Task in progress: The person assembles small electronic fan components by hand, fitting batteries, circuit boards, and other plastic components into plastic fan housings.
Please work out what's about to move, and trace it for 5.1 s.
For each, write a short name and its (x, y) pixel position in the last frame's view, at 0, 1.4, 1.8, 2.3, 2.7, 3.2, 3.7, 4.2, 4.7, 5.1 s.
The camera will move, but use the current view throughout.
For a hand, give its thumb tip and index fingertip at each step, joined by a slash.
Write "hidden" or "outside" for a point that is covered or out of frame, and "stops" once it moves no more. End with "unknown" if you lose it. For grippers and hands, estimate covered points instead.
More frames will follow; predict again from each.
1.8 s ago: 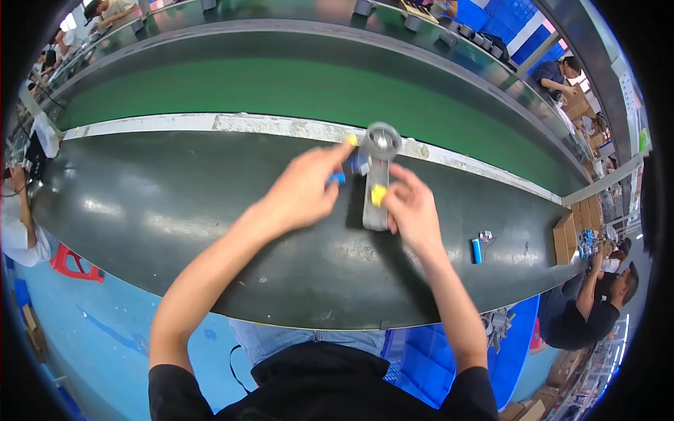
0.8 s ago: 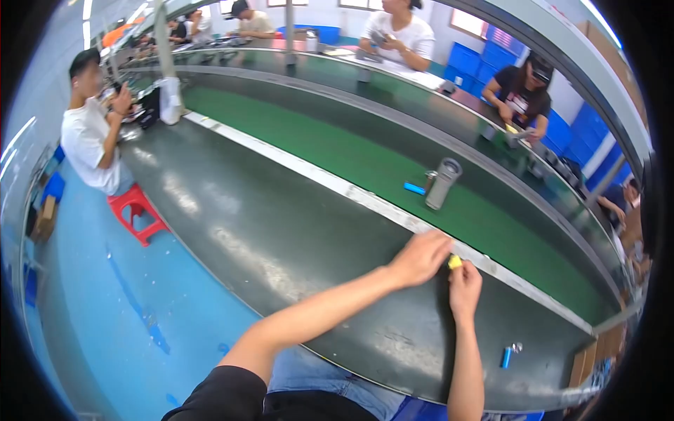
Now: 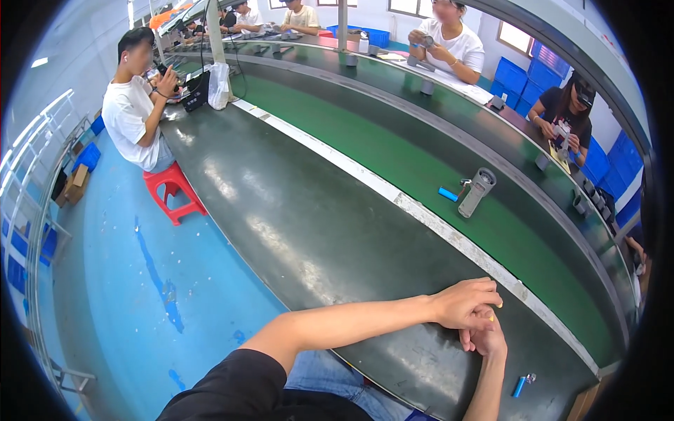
left hand: (484, 332)/(495, 302) (480, 279)/(476, 288) (478, 296)/(478, 292) (479, 292)/(468, 292) (474, 289)/(458, 293) (475, 294)/(461, 292) (471, 322)/(462, 293) (475, 299)/(461, 288) (476, 287)/(462, 287) (478, 279)/(463, 286)
right hand: (481, 310)/(462, 315) (494, 281)/(474, 291) (456, 288)/(464, 285) (453, 285)/(474, 265) (445, 289)/(450, 265) (453, 293)/(451, 271) (456, 300)/(455, 281) (461, 288)/(453, 275) (471, 282)/(455, 282) (486, 295)/(468, 287)

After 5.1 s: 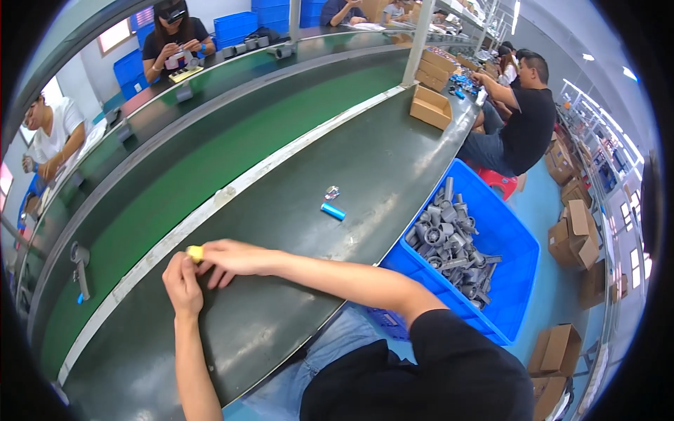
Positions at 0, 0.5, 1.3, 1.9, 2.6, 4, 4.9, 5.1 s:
gray plastic fan housing: hidden hidden (445, 235) (477, 217) (242, 275) (235, 284) stops
blue battery with circuit board: (333, 209) (313, 231) (297, 251) (297, 251) (297, 251) hidden (221, 288) (221, 288)
left hand: (181, 255)/(192, 266) (196, 249)/(199, 262) (192, 248)/(191, 264) (191, 249)/(191, 263) (233, 272)/(209, 238) (246, 283)/(242, 276) (227, 287)/(222, 280) (226, 292)/(217, 275)
right hand: (197, 252)/(195, 261) (316, 239)/(317, 227) (439, 235)/(442, 226) (497, 208)/(496, 204) (319, 216)/(308, 207) (269, 274)/(251, 269) (246, 283)/(236, 276) (247, 283)/(238, 275)

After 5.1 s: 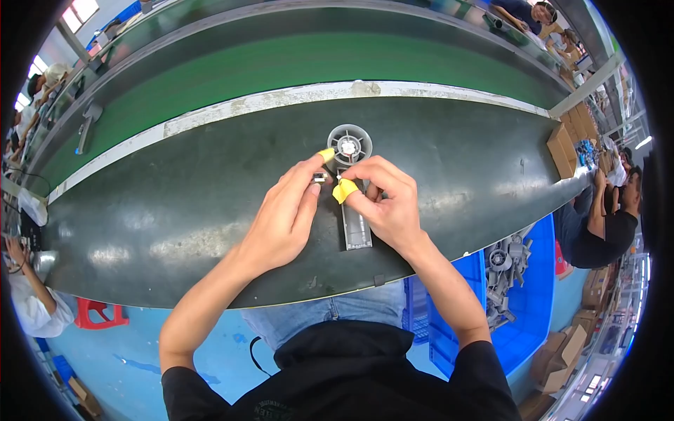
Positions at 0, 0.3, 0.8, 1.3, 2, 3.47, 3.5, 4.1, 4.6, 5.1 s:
gray plastic fan housing: (353, 187) (353, 187) (353, 187) (353, 187) (353, 187) (353, 187) (353, 187) (353, 187) (354, 156) (309, 50)
blue battery with circuit board: (318, 179) (329, 185) (336, 188) (339, 182) (341, 183) (338, 192) (337, 191) (338, 190) (333, 168) (238, 46)
left hand: (325, 188)/(328, 163) (324, 197)/(328, 169) (324, 203)/(335, 181) (326, 194)/(335, 178) (329, 194)/(338, 177) (323, 198)/(340, 183) (324, 198)/(340, 182) (324, 196)/(339, 178) (318, 178)/(316, 167) (287, 51)/(261, 36)
right hand: (349, 191)/(346, 177) (352, 192)/(349, 178) (354, 191)/(350, 177) (362, 187)/(359, 172) (363, 185)/(361, 174) (358, 191)/(357, 177) (357, 190)/(357, 176) (359, 187)/(359, 175) (370, 174)/(367, 167) (330, 78)/(328, 72)

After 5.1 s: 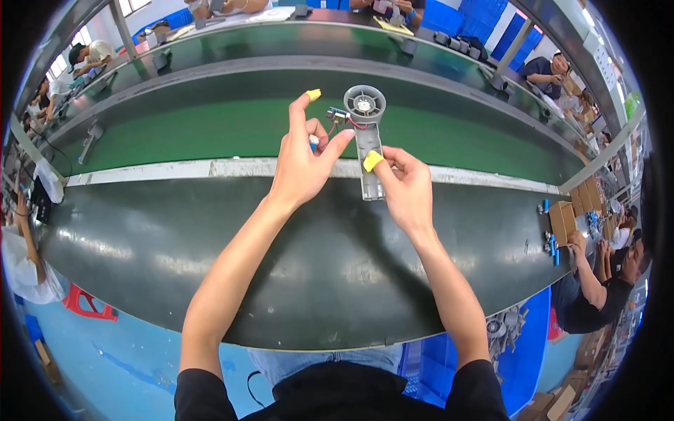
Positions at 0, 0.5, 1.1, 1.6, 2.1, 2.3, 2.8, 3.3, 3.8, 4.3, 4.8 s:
gray plastic fan housing: (368, 140) (378, 121) (342, 106) (339, 112) stops
blue battery with circuit board: (319, 137) (332, 139) (313, 105) (263, 119) (236, 116) (230, 118) (207, 106) stops
gray plastic fan housing: hidden hidden hidden hidden hidden hidden hidden (516, 333) (472, 265) (334, 222) (359, 248)
gray plastic fan housing: hidden hidden hidden hidden hidden hidden hidden hidden (486, 314) (539, 317) (426, 230)
blue battery with circuit board: (543, 206) (543, 206) (543, 206) (543, 206) (536, 200) (525, 203) (465, 259) (465, 259) (465, 259) (465, 259) hidden
left hand: (344, 131)/(323, 109) (349, 129)/(332, 107) (325, 106)/(313, 94) (325, 137)/(313, 113) (313, 133)/(306, 112) (313, 132)/(306, 110) (341, 149)/(339, 127) (489, 326)/(501, 314) (465, 281)/(461, 276) (338, 245)/(328, 232) (371, 278)/(343, 245)
right hand: (376, 161)/(373, 152) (385, 160)/(382, 140) (346, 120)/(345, 120) (498, 178)/(506, 173) (521, 200)/(532, 195) (511, 209)/(514, 201) (510, 307)/(517, 303) (510, 335)/(520, 325) (485, 314)/(487, 309) (523, 326)/(532, 320) (455, 271)/(452, 249)

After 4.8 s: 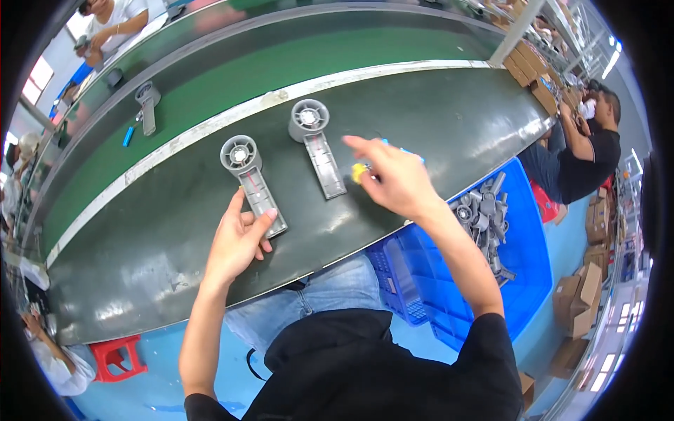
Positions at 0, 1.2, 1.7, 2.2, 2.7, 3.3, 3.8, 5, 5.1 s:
blue battery with circuit board: hidden (252, 210) (228, 198) (214, 191) (220, 209) (227, 201) (227, 204) (225, 215) (225, 216)
left hand: (270, 207)/(246, 189) (273, 193)/(268, 152) (264, 200)/(257, 193) (242, 195)/(239, 180) (242, 203)/(240, 181) (241, 205)/(240, 181) (242, 204)/(246, 186) (241, 213)/(248, 196) (242, 214)/(249, 197)
right hand: (369, 169)/(350, 146) (306, 181)/(292, 158) (294, 181)/(274, 171) (265, 186)/(253, 176) (260, 188)/(254, 176) (263, 188)/(256, 176) (271, 192)/(261, 178) (273, 201)/(262, 186) (273, 200)/(262, 186)

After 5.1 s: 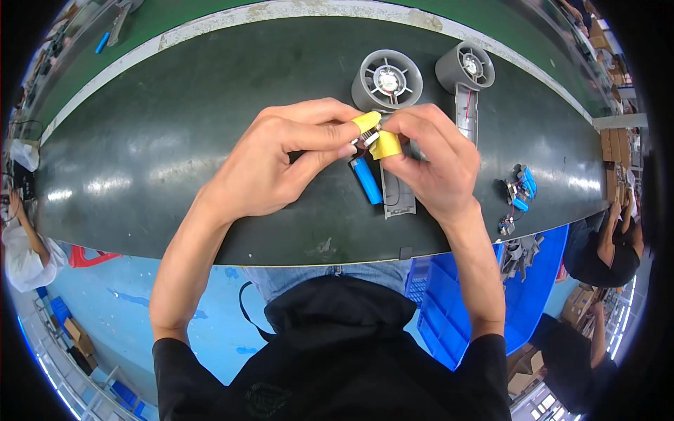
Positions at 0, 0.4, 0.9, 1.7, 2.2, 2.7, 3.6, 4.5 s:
gray plastic fan housing: (393, 132) (393, 132) (386, 83) outside stops
gray plastic fan housing: (465, 93) (465, 93) (465, 93) (465, 93) (436, 107) (385, 138) (414, 139) (414, 139)
bunch of blue batteries with circuit boards: (519, 192) (519, 192) (519, 192) (519, 192) (507, 200) (483, 168) (479, 153) (473, 162)
blue battery with circuit board: (366, 168) (375, 168) (341, 89) outside stops
left hand: (344, 149)/(368, 132) (344, 135)/(371, 115) (324, 37)/(349, 37) (404, 1)/outside (446, 89)/(436, 32) (380, 118)/(388, 58) (485, 137)/(485, 120) (458, 165)/(463, 155)
right hand: (388, 147)/(392, 125) (394, 136)/(395, 115) (405, 105)/(402, 71) (502, 27)/(494, 19) (503, 206)/(505, 187) (523, 165)/(521, 141) (478, 182)/(490, 143) (491, 189)/(497, 149)

